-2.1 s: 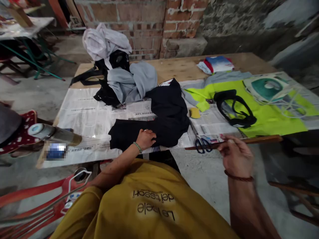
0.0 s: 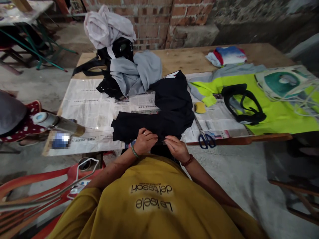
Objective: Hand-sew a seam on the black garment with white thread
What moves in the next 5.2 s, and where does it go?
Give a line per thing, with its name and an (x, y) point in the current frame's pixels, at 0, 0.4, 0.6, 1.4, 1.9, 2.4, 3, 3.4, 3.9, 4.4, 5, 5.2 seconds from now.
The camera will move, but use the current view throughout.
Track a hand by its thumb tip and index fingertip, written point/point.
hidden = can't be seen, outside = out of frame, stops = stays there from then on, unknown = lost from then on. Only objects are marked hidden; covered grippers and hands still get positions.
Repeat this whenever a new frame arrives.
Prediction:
needle with white thread: hidden hidden hidden hidden hidden (160, 138) (159, 139) (159, 137) (159, 137) (156, 134) (154, 128) (155, 127)
left hand: (156, 140)/(157, 141) (158, 138)/(157, 139) (157, 138)/(156, 139) (161, 142)/(161, 138) (157, 136)/(158, 137) (157, 137)/(158, 137) (156, 138)/(158, 139) (157, 139)/(158, 140) (156, 137)/(159, 138) (155, 137)/(158, 137) (152, 134)/(153, 134) (151, 135)/(152, 135)
right hand: (167, 142)/(162, 141) (168, 142)/(163, 140) (168, 142)/(163, 140) (167, 142)/(162, 140) (165, 141)/(160, 140) (163, 142)/(158, 140) (161, 143)/(157, 143) (159, 141)/(157, 145) (159, 139)/(159, 143) (158, 132)/(157, 134) (153, 123)/(155, 125) (155, 116)/(158, 118)

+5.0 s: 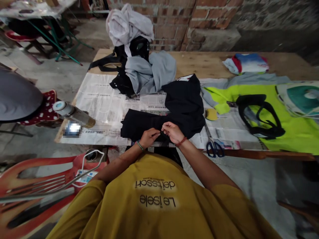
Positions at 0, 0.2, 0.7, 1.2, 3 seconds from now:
needle with white thread: (163, 129) (164, 128) (163, 126) (179, 111) (176, 115)
left hand: (160, 135)/(161, 135) (159, 135)/(160, 136) (158, 135)/(159, 135) (158, 135)/(159, 135) (123, 165)/(123, 168)
right hand: (162, 124)/(164, 126) (166, 117)/(168, 119) (165, 118)/(161, 119) (194, 83)/(192, 82) (197, 71)/(198, 67)

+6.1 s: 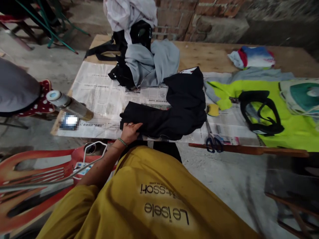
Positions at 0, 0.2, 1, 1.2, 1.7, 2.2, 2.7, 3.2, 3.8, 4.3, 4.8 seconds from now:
needle with white thread: hidden hidden (171, 124) (185, 108) (184, 117) (190, 127) (191, 125) (169, 133) (167, 134) stops
left hand: (137, 132)/(142, 124) (137, 132)/(142, 124) (138, 132)/(142, 125) (138, 131)/(142, 125) (143, 141)/(146, 127) (157, 141)/(159, 134) (156, 138)/(157, 136) (154, 140)/(156, 135) (153, 138)/(155, 136) (158, 137)/(158, 137) (158, 137)/(160, 135)

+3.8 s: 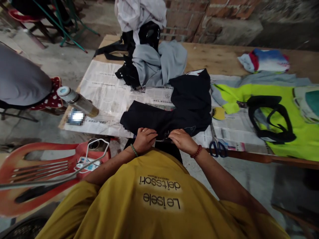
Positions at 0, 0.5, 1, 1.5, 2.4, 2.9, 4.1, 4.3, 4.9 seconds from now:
needle with white thread: (170, 135) (170, 136) (169, 137) (167, 135) (166, 137) (166, 138) (164, 137) (168, 134) (161, 137)
left hand: (156, 138)/(158, 136) (161, 137)/(161, 137) (161, 137)/(162, 135) (162, 139)/(163, 139) (163, 140)/(163, 140) (163, 140)/(163, 140) (161, 137)/(163, 137) (160, 136)/(161, 136) (159, 138)/(160, 139)
right hand: (172, 137)/(169, 138) (173, 138)/(169, 140) (173, 139)/(169, 141) (171, 132)/(165, 133) (168, 135)/(164, 137) (168, 135)/(163, 137) (161, 134)/(163, 137) (173, 122)/(169, 122) (161, 139)/(161, 138)

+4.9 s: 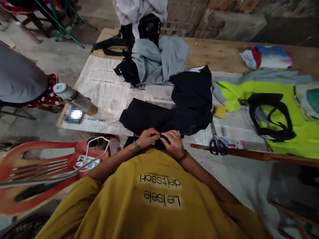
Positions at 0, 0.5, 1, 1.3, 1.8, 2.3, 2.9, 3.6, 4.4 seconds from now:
needle with white thread: (161, 135) (160, 134) (159, 135) (164, 129) (167, 125) (187, 104) (177, 124) (181, 120) (181, 121)
right hand: (162, 137)/(161, 137) (161, 138)/(159, 139) (161, 137)/(158, 138) (168, 118)/(167, 120) (172, 112)/(168, 116) (213, 62)/(206, 64) (195, 103)/(195, 105) (171, 129)/(170, 121) (168, 136)/(167, 137)

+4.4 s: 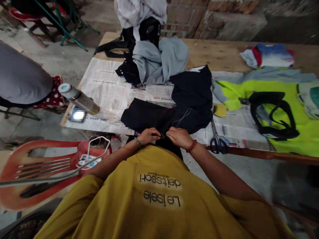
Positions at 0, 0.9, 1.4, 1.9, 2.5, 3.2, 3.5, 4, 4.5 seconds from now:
needle with white thread: (180, 120) (189, 104) (193, 102) (192, 110) (188, 117) (188, 117) (176, 116) (185, 116) (190, 119)
right hand: (168, 135)/(167, 136) (214, 74)/(214, 78) (242, 45)/(253, 42) (244, 49)/(265, 48) (167, 137)/(165, 135) (170, 131)/(168, 132) (179, 115)/(176, 116) (195, 93)/(194, 90) (176, 138)/(173, 137)

